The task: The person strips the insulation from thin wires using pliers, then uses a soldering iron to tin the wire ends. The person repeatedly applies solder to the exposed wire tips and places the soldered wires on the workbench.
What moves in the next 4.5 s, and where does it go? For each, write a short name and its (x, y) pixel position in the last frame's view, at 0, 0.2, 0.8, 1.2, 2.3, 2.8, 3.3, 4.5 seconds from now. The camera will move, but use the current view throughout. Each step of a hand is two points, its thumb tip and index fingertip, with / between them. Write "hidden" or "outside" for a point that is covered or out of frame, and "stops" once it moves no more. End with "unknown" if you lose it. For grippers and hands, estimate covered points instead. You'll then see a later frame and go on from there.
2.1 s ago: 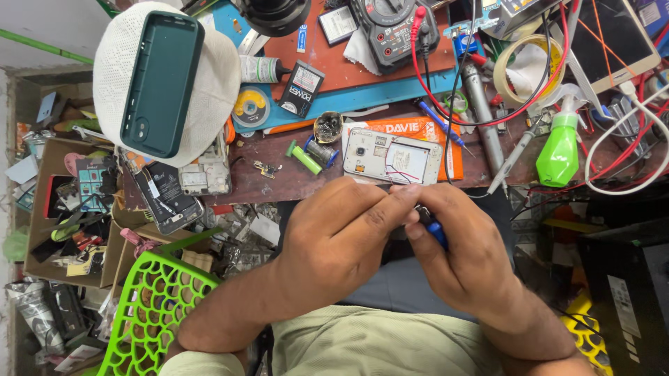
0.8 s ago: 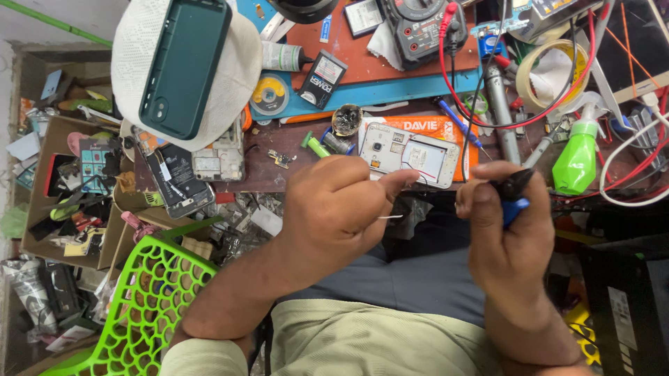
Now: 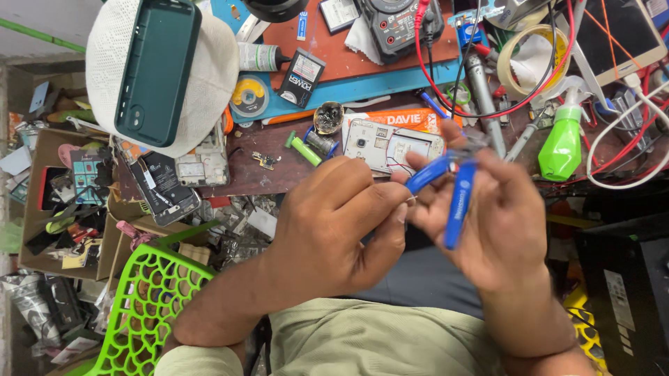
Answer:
blue-handled cutting pliers: (452, 178) (429, 226) (413, 237) (409, 239) (471, 179) (414, 208) (404, 228) (418, 185)
thin white wire: (410, 200) (409, 208) (396, 216) (390, 218) (348, 210) (370, 198) (380, 210) (343, 206)
left hand: (398, 213)/(401, 200) (392, 223)/(396, 202) (391, 231)/(377, 221) (387, 231)/(370, 224) (357, 185)/(322, 206) (362, 221)/(340, 217) (359, 224)/(366, 206) (355, 185)/(333, 199)
right hand: (475, 157)/(444, 134) (414, 251)/(426, 192) (397, 244)/(396, 195) (392, 246)/(392, 198) (438, 181)/(453, 142) (396, 221)/(392, 167) (387, 234)/(377, 186) (404, 197)/(409, 149)

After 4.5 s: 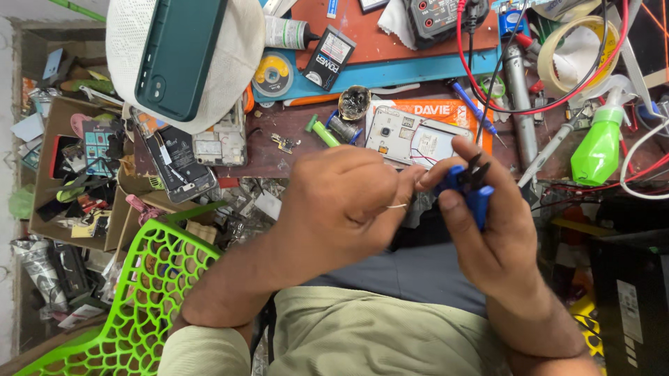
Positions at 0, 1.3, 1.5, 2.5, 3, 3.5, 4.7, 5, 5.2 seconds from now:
blue-handled cutting pliers: (468, 187) (493, 196) (472, 204) (458, 229) (519, 211) (454, 236) (439, 228) (448, 237) (447, 237)
thin white wire: (395, 206) (402, 228) (405, 224) (417, 266) (409, 242) (436, 229) (434, 198) (438, 209) (438, 220)
left hand: (409, 183)/(386, 197) (425, 191)/(389, 213) (424, 189)/(376, 218) (445, 237)/(390, 247) (432, 207)/(384, 234) (411, 231)/(404, 226) (413, 231)/(419, 197) (436, 265)/(412, 223) (458, 257)/(407, 237)
right hand: (451, 198)/(462, 148) (463, 205)/(488, 157) (447, 213)/(466, 156) (433, 230)/(450, 187) (476, 213)/(509, 158) (430, 241)/(433, 184) (422, 228)/(426, 174) (418, 246)/(427, 188) (426, 248)/(431, 190)

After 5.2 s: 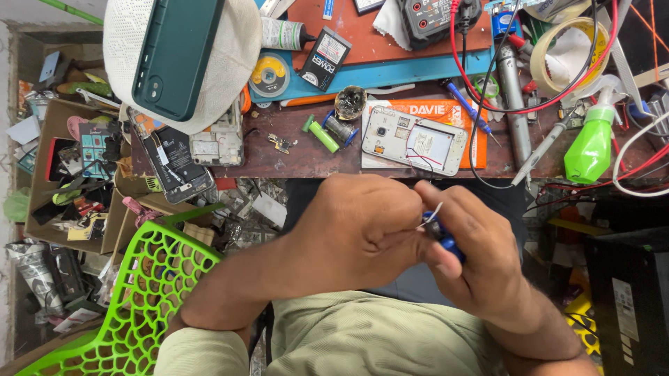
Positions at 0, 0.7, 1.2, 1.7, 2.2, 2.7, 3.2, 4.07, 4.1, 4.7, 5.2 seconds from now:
blue-handled cutting pliers: (440, 233) (521, 204) (525, 207) (517, 155) (569, 146) (520, 160) (585, 179) (466, 218) (466, 217) (457, 204) (464, 235)
thin white wire: (431, 215) (368, 242) (391, 270) (337, 205) (298, 159) (270, 125) stops
thin blue wire: hidden hidden hidden hidden hidden hidden (470, 218) (459, 206) (459, 206) (451, 196) hidden
left hand: (451, 252)/(400, 232) (424, 269)/(339, 237) (435, 315)/(350, 267) (361, 147)/(332, 150) (318, 78)/(298, 55) (407, 140)/(394, 138) (458, 227)/(445, 217) (448, 235)/(461, 200) (446, 232)/(461, 198) (434, 197)/(437, 184) (438, 218)/(444, 211)
right hand: (420, 245)/(424, 187) (483, 211)/(530, 155) (489, 209)/(535, 159) (541, 131)/(514, 120) (609, 135)/(580, 117) (504, 169)/(509, 121) (558, 179)/(593, 141) (421, 224)/(498, 154) (420, 224)/(497, 154) (420, 218)/(456, 156) (449, 251)/(441, 190)

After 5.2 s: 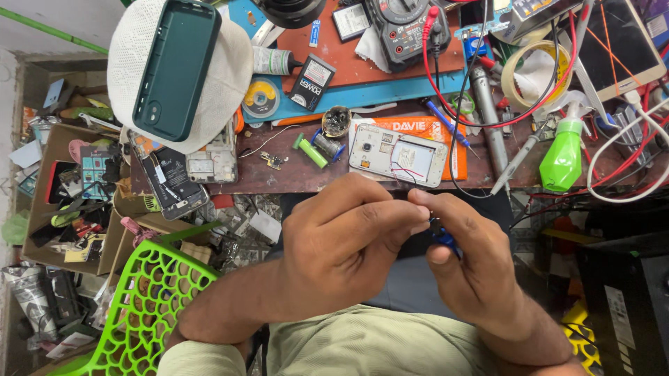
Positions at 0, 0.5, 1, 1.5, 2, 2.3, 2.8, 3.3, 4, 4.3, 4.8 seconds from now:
blue-handled cutting pliers: (442, 234) (430, 235) (425, 220) (448, 216) (510, 202) (430, 213) (496, 212) (496, 225) (443, 234) (442, 238) (623, 263)
thin blue wire: hidden hidden hidden (400, 253) (393, 233) (369, 220) (412, 188) (444, 203) (434, 210) (433, 213) (432, 226)
left hand: (414, 217)/(417, 209) (394, 226)/(402, 211) (445, 260)/(385, 216) (407, 235)/(360, 237) (428, 218)/(353, 223) (336, 187)/(313, 213) (395, 189)/(346, 192) (430, 219)/(440, 197) (427, 218)/(422, 195) (429, 225)/(423, 200) (422, 232)/(421, 210)
right hand: (429, 249)/(421, 194) (406, 242)/(411, 190) (406, 221)/(413, 173) (420, 211)/(460, 159) (462, 200)/(531, 153) (388, 234)/(408, 199) (435, 202)/(474, 183) (445, 208)/(474, 188) (431, 247)/(421, 214) (428, 251)/(417, 215) (569, 244)/(596, 195)

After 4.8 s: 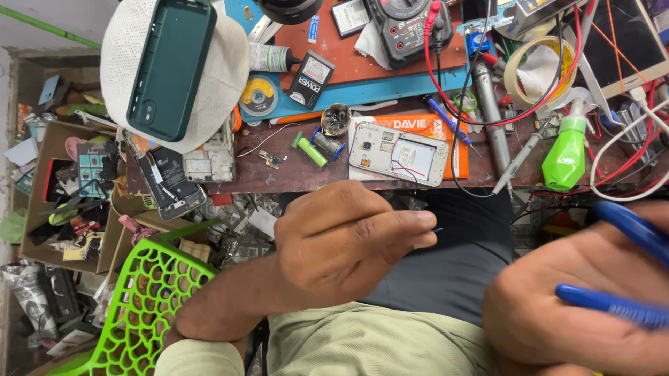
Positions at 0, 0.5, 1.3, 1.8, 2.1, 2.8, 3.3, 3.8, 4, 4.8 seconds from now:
blue-handled cutting pliers: (632, 266) (440, 244) (442, 249) (502, 215) (523, 208) (497, 112) stops
thin blue wire: (437, 230) (433, 227) (420, 235) (385, 247) (383, 245) hidden hidden hidden hidden hidden
left hand: (426, 235)/(426, 214) (417, 230)/(419, 215) (440, 281)/(394, 234) (420, 237)/(339, 247) (425, 231)/(332, 247) (410, 199)/(428, 192) (381, 156)/(387, 144) (426, 129)/(421, 124) (431, 125)/(428, 123) (440, 201)/(441, 197)
right hand: (578, 247)/(607, 197) (419, 247)/(420, 201) (413, 251)/(417, 194) (459, 212)/(488, 169) (480, 206)/(514, 154) (430, 199)/(434, 165) (488, 184)/(481, 179) (667, 165)/(657, 161) (628, 164)/(620, 163) (473, 192)/(463, 170)

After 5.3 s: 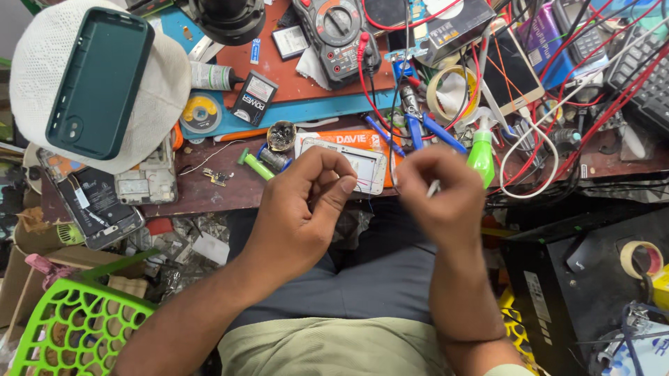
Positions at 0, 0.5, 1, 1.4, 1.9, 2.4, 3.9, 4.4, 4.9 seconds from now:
blue-handled cutting pliers: (421, 123) (419, 120) (378, 208) (374, 229) (376, 232) (381, 225) (425, 207) (422, 184) (373, 207)
thin red wire: (353, 186) (356, 169) (347, 194) (331, 223) (332, 224) (351, 213) (361, 209) (343, 189) (327, 208)
left hand: (350, 178)/(344, 180) (356, 173)/(349, 171) (353, 197)/(343, 186) (357, 214)/(345, 202) (359, 215)/(349, 200) (375, 242)/(320, 233) (357, 212)/(350, 205) (366, 189)/(363, 186) (355, 192)/(353, 177)
right hand: (403, 171)/(403, 167) (410, 131)/(433, 105) (380, 223)/(375, 174) (374, 243)/(369, 195) (366, 239)/(364, 191) (365, 232)/(368, 183) (373, 211)/(422, 181) (385, 190)/(421, 155) (369, 214)/(362, 173)

